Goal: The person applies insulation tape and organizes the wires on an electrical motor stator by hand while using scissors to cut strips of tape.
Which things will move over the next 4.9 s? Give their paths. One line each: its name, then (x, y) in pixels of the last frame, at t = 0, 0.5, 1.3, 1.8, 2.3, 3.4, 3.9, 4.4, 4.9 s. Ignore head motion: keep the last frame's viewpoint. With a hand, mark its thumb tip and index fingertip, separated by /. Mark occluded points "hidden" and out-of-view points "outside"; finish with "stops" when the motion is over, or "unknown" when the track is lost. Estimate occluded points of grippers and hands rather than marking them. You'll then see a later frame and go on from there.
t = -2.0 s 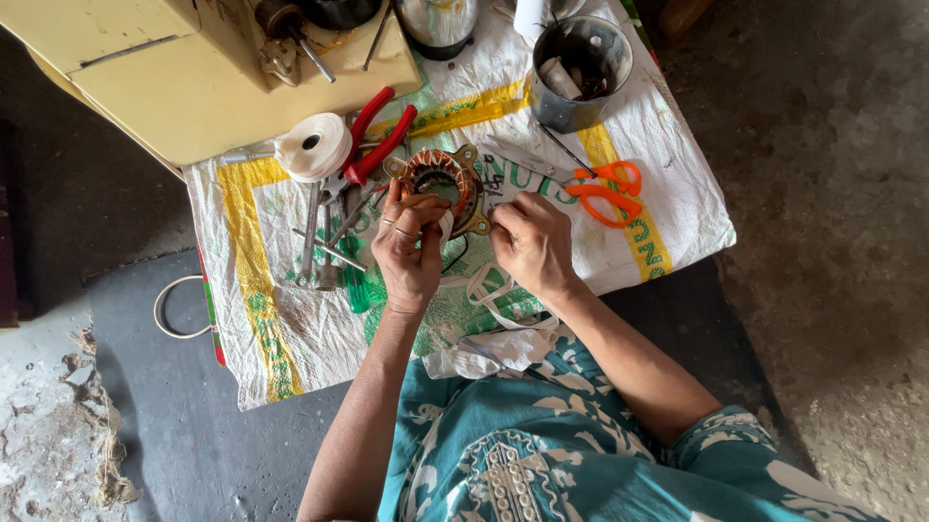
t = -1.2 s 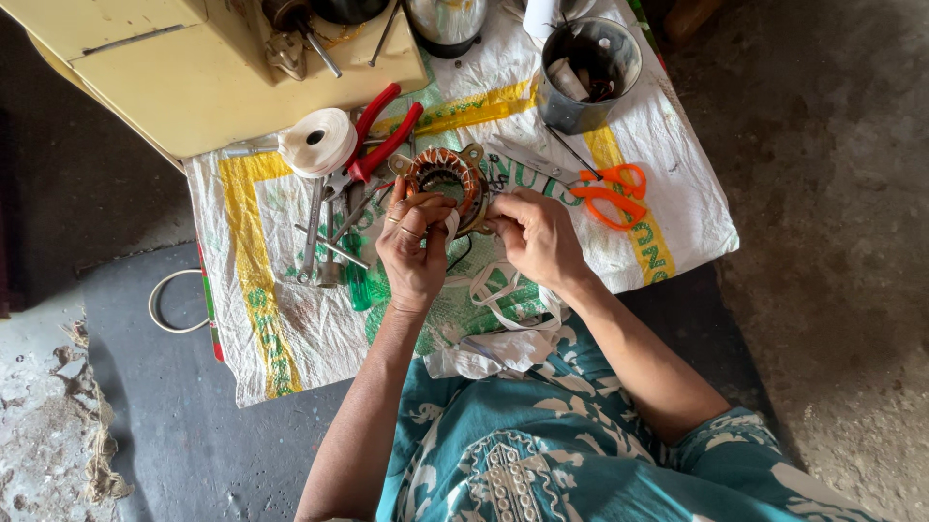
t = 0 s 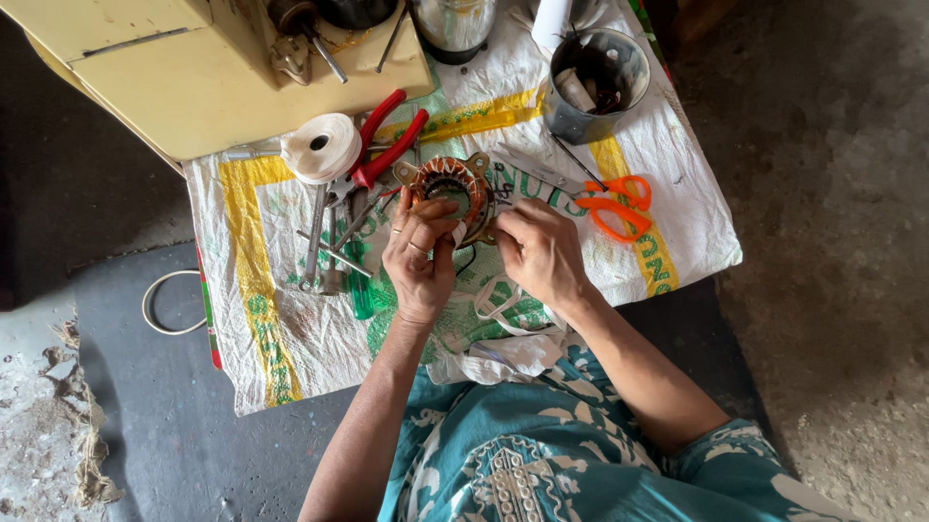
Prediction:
white insulation tape strip: (496, 302) (489, 292) (482, 290) (489, 294) (487, 287) (512, 281) (510, 280) (493, 268) (667, 133)
right hand: (501, 231)/(502, 231) (501, 227)/(491, 221) (504, 228)/(495, 221) (502, 225)/(497, 223) (482, 219)/(489, 209) (459, 191)/(450, 192) (457, 193)/(457, 186) (429, 138)/(443, 147) (811, 16)/outside

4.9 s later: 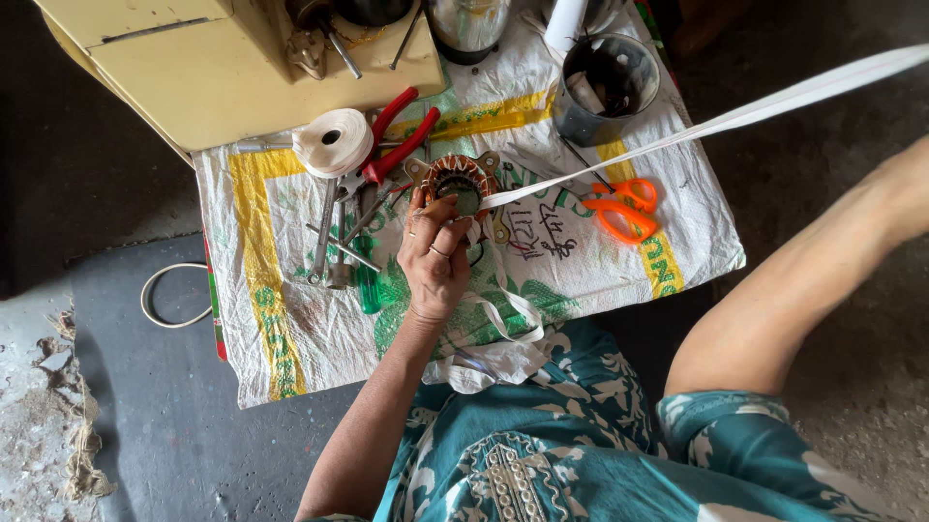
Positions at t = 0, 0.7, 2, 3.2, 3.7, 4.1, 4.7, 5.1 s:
white insulation tape strip: (682, 136) (577, 157) (574, 149) (595, 168) (555, 172) stops
right hand: (826, 26)/(853, 7) (645, 144)/(659, 144) (594, 150)/(622, 121) (450, 181)/(480, 193) (506, 222)/(511, 226) (502, 228)/(497, 231) stops

